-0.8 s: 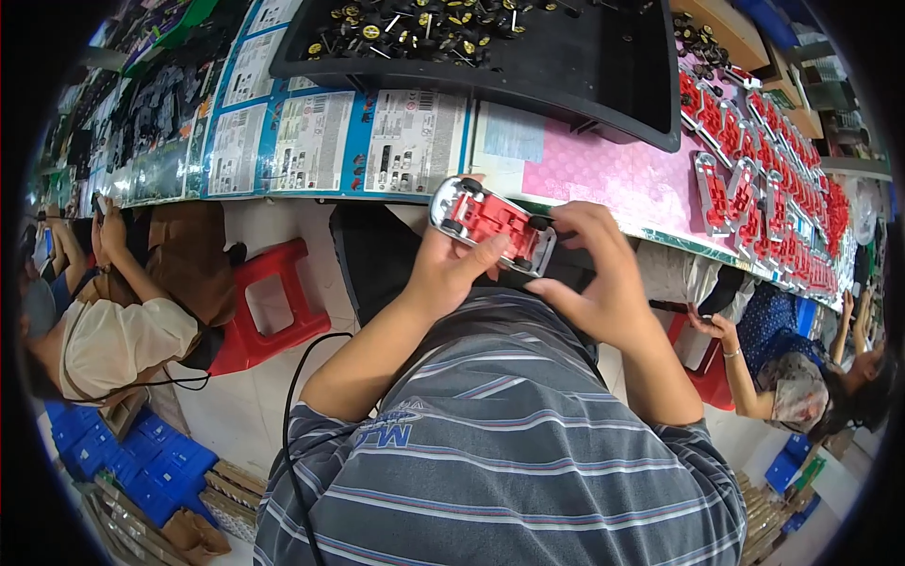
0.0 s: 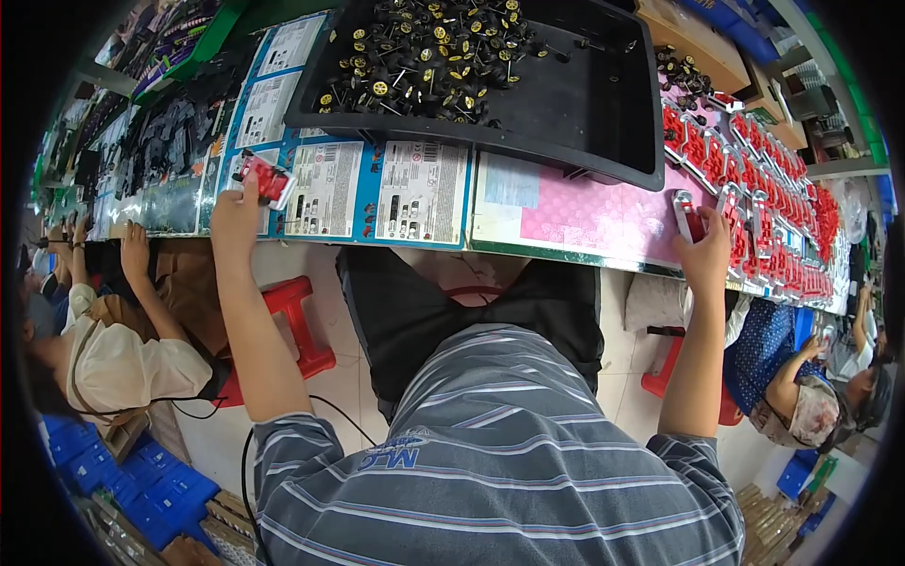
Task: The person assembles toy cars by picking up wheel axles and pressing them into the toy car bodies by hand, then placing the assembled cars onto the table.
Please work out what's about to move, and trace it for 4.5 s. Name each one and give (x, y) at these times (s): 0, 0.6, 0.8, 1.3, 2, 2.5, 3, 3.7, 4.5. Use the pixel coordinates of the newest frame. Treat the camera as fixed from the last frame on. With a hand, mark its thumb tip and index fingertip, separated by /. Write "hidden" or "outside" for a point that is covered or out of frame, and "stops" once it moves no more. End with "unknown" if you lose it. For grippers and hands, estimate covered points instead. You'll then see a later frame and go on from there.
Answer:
red and silver toy car body: (689, 218) (503, 300) (504, 305) (484, 271) (479, 287) (478, 289) (475, 290) (490, 291) (485, 295)
axle with black wheels: hidden hidden (575, 57) (562, 256) (522, 293) (522, 296) (522, 299) (475, 280) (478, 285)
left hand: (249, 181)/(240, 198) (519, 304)/(519, 268) (518, 304)/(517, 270) (499, 285)/(494, 240) (512, 309)/(494, 252) (505, 308)/(491, 255) (506, 312)/(491, 253) (523, 319)/(512, 266) (525, 325)/(516, 270)
right hand: (687, 237)/(702, 213) (589, 70)/(585, 44) (570, 68)/(574, 59) (554, 289)/(573, 259) (518, 332)/(533, 272) (514, 337)/(526, 264) (516, 335)/(529, 269) (498, 325)/(515, 253) (521, 329)/(519, 287)

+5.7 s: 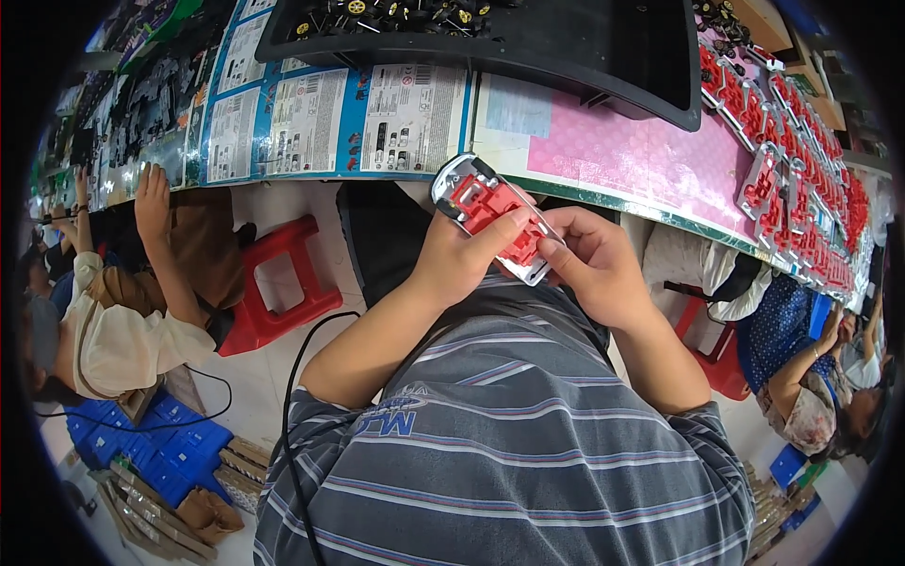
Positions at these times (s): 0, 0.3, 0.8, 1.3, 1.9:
axle with black wheels: (465, 191) (462, 193) (457, 195) (439, 193) (439, 194)
right hand: (543, 246)/(531, 229) (547, 245)/(535, 228) (542, 245)/(531, 227) (526, 258)/(521, 218) (541, 253)/(527, 223)

